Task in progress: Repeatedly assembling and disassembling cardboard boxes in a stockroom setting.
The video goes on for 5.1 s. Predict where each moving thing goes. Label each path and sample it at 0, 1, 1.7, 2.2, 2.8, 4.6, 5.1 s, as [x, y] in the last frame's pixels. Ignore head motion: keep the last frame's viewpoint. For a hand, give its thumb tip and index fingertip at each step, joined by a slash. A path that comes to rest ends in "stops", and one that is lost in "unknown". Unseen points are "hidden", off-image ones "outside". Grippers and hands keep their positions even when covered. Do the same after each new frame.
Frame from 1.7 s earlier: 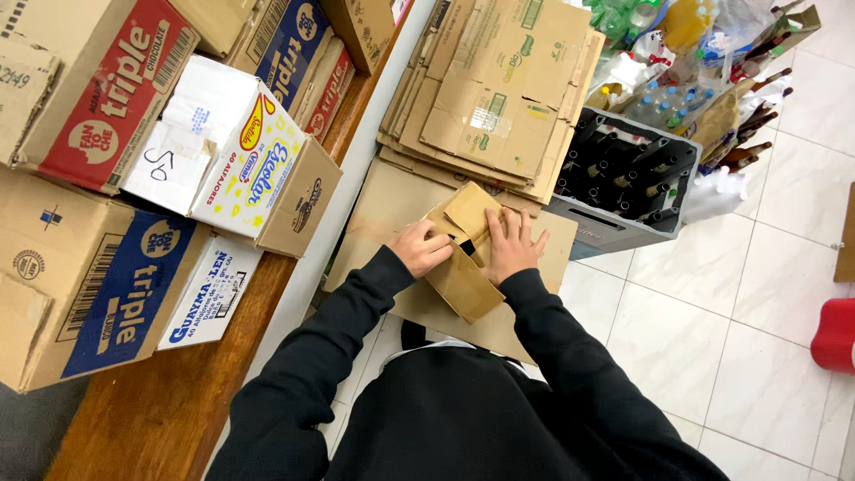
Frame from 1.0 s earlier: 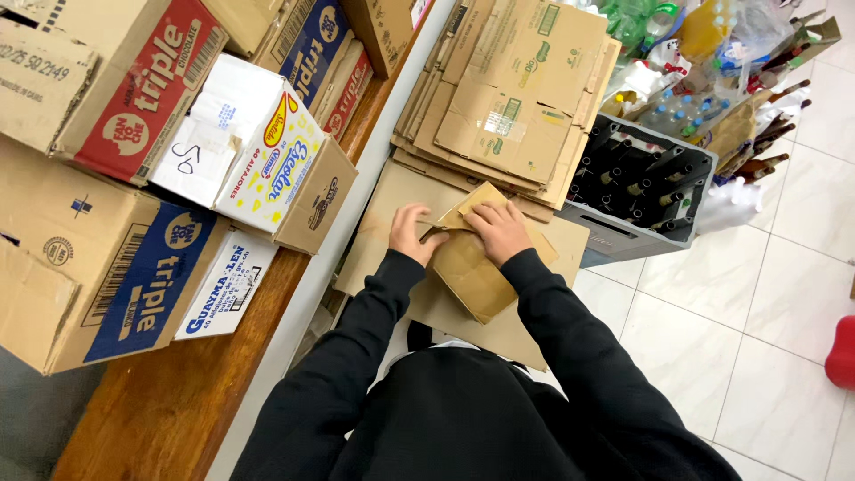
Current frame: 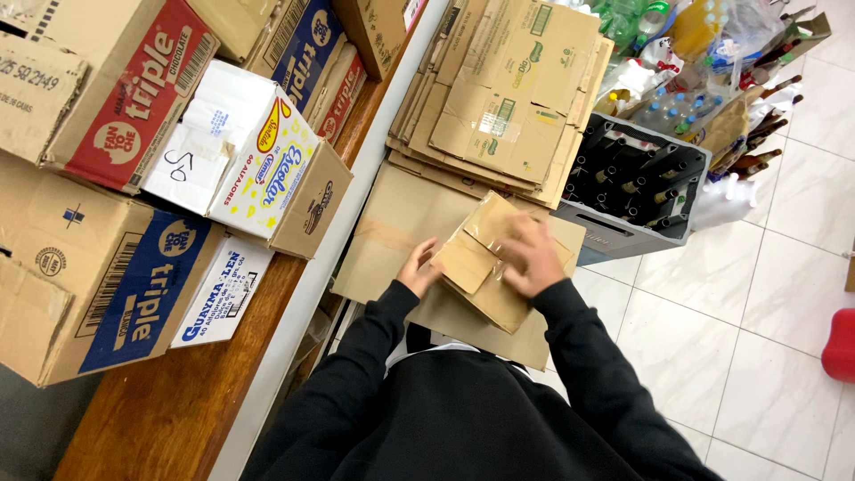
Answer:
brown taped box marked 20: [488, 263] [455, 299] outside [69, 458] [37, 424] [115, 428] [115, 428]
brown box with small green print and clear tape: [514, 91] [514, 91] [514, 91] [514, 91] [514, 91] [514, 91] [505, 113]
left hand: [432, 264]/[440, 240] [395, 287]/[402, 274] outside [138, 477]/[98, 465] [159, 435]/[83, 458] [507, 202]/[510, 200] [483, 165]/[477, 182]
right hand: [503, 276]/[488, 256] [519, 280]/[505, 265] [383, 463]/[314, 409] [211, 401]/[196, 384] [263, 370]/[256, 365] unknown

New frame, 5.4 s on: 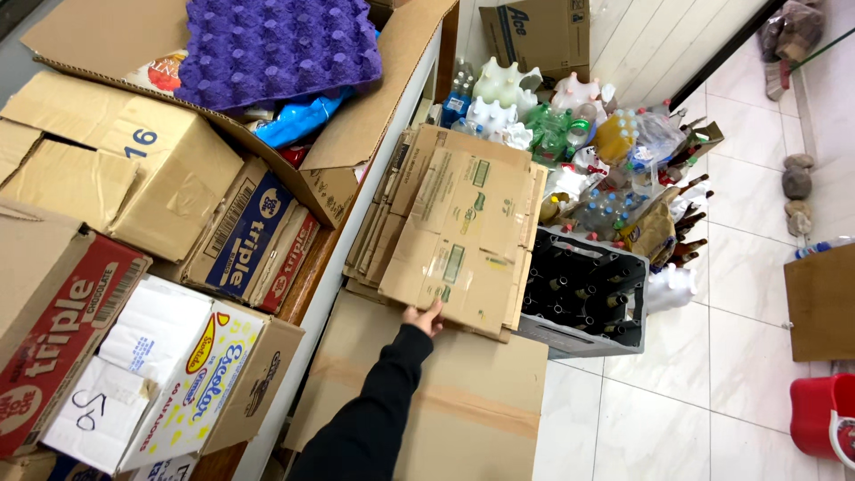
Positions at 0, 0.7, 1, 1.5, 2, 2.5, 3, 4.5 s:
brown box with small green print and clear tape: [458, 234] [470, 396] [455, 398] [463, 383] [471, 402] [476, 402] [484, 406] [475, 402]
left hand: [440, 300]/[428, 304] [364, 427]/[360, 416] [351, 431]/[345, 402] [398, 462]/[389, 396] [436, 458]/[424, 379] [430, 473]/[423, 393] outside/[436, 398] [470, 373]/[466, 335]

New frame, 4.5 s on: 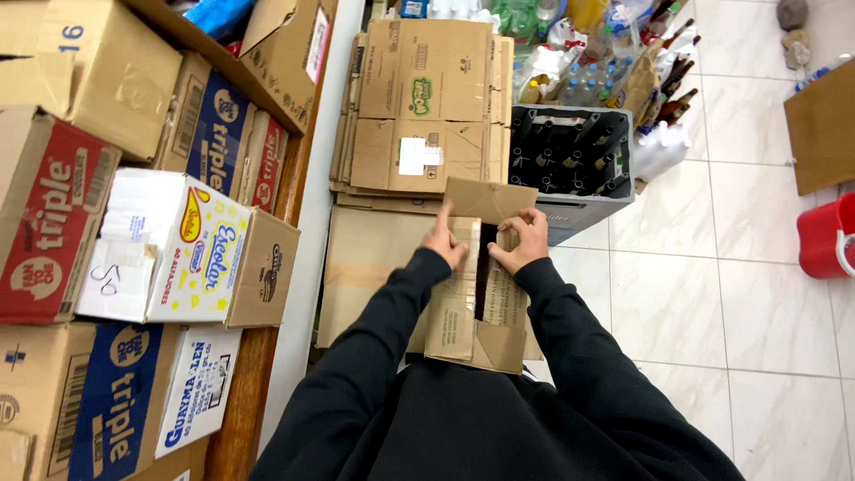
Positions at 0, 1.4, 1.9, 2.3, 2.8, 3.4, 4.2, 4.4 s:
brown box with small green print and clear tape: [481, 281] [479, 292] [472, 284] [474, 294] [461, 277] [461, 267] [447, 269] [441, 278]
left hand: [467, 249]/[457, 217] [452, 260]/[479, 249] [447, 355]/[418, 301] [412, 311]/[400, 280] [365, 260]/[370, 254] [403, 272]/[388, 266] [388, 256]/[378, 238] [396, 247]/[367, 230]
right hand: [489, 244]/[503, 228] [483, 239]/[495, 220] [491, 233]/[517, 220] [522, 255]/[533, 249] [541, 282]/[540, 259] [517, 278]/[539, 260] [513, 305]/[505, 284] [486, 334]/[489, 323]

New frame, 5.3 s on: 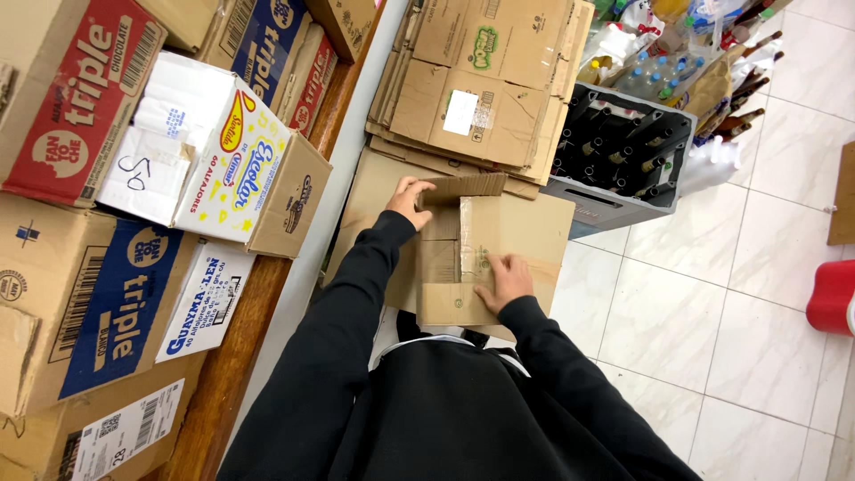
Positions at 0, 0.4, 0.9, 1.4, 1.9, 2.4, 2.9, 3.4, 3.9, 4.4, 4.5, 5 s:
brown box with small green print and clear tape: [461, 254] [465, 257] [472, 262] [470, 261] [471, 264] [449, 245] [456, 253] [428, 327] outside outside outside outside
left hand: [426, 213]/[433, 189] [447, 220]/[443, 193] [457, 228]/[452, 212] [448, 253]/[469, 227] [438, 256]/[444, 240] [401, 274]/[373, 262] [400, 266]/[389, 263] [365, 358]/[357, 370] outside outside outside outside
right hand: [473, 287]/[484, 264] [455, 233]/[487, 221] [488, 217]/[499, 191] [493, 219]/[501, 189] [490, 230]/[512, 197] [496, 245]/[526, 247] [515, 256]/[520, 258] [512, 303]/[493, 268] [391, 425]/[349, 380] outside outside outside

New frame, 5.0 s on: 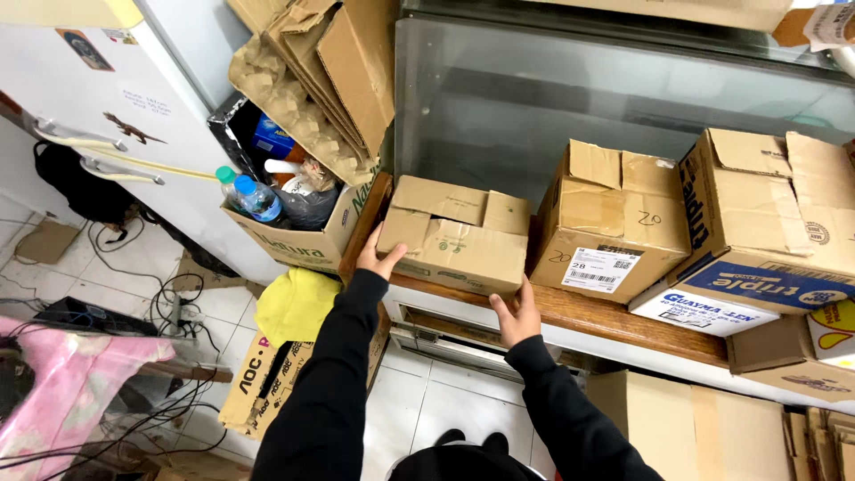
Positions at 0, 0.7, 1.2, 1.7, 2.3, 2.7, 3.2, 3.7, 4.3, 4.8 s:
brown box with small green print and clear tape: [454, 237] [443, 263] [557, 206] [754, 183] [795, 180] [821, 177] [805, 181] stops
left hand: [409, 243]/[385, 220] [357, 277]/[357, 253] [419, 221]/[427, 180] [622, 129]/[649, 71] [704, 96]/[716, 57] [711, 146]/[737, 94] [669, 315]/[687, 299] [815, 318]/[849, 244] outside outside
right hand: [488, 292]/[518, 268] [509, 334]/[530, 318] [634, 331]/[661, 312] [702, 333]/[750, 323] [723, 291]/[776, 262] [745, 294]/[819, 259] [678, 371]/[712, 340] [556, 456]/[561, 430] outside outside

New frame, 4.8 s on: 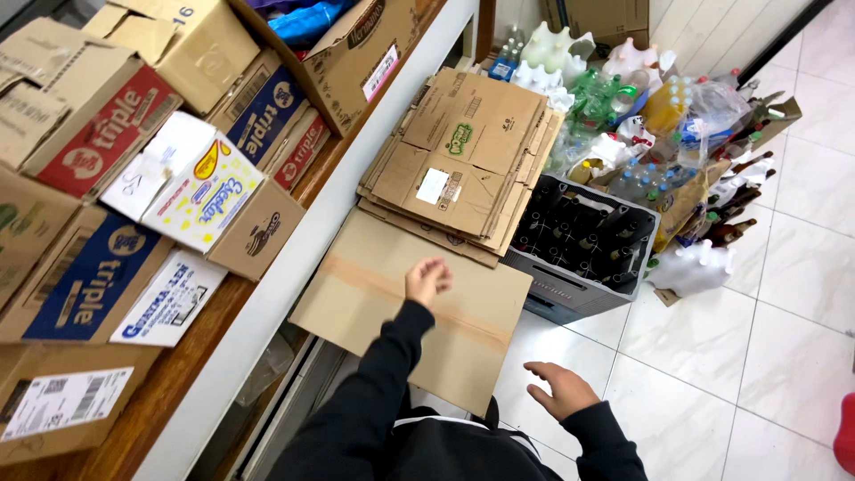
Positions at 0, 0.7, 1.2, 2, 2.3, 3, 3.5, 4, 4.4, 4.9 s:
brown box with green logo and white label: [458, 150] [461, 144] [450, 204] [441, 311] [441, 288] [439, 298] [425, 305] [445, 301] stops
left hand: [446, 266]/[446, 260] [437, 206]/[433, 215] [410, 270]/[408, 264] [337, 283]/[344, 281] [366, 343]/[365, 289] [410, 319]/[407, 259] [382, 300]/[385, 257] [392, 312]/[402, 261] [420, 321]/[422, 268] [445, 329]/[444, 293]
right hand: [529, 389]/[524, 368] [440, 395]/[448, 380] [451, 365]/[456, 352] [506, 341]/[543, 306] [491, 308]/[534, 277] [430, 426]/[450, 340] [435, 412]/[430, 386] [445, 354]/[453, 353] [444, 340]/[458, 314] [458, 262]/[497, 244]

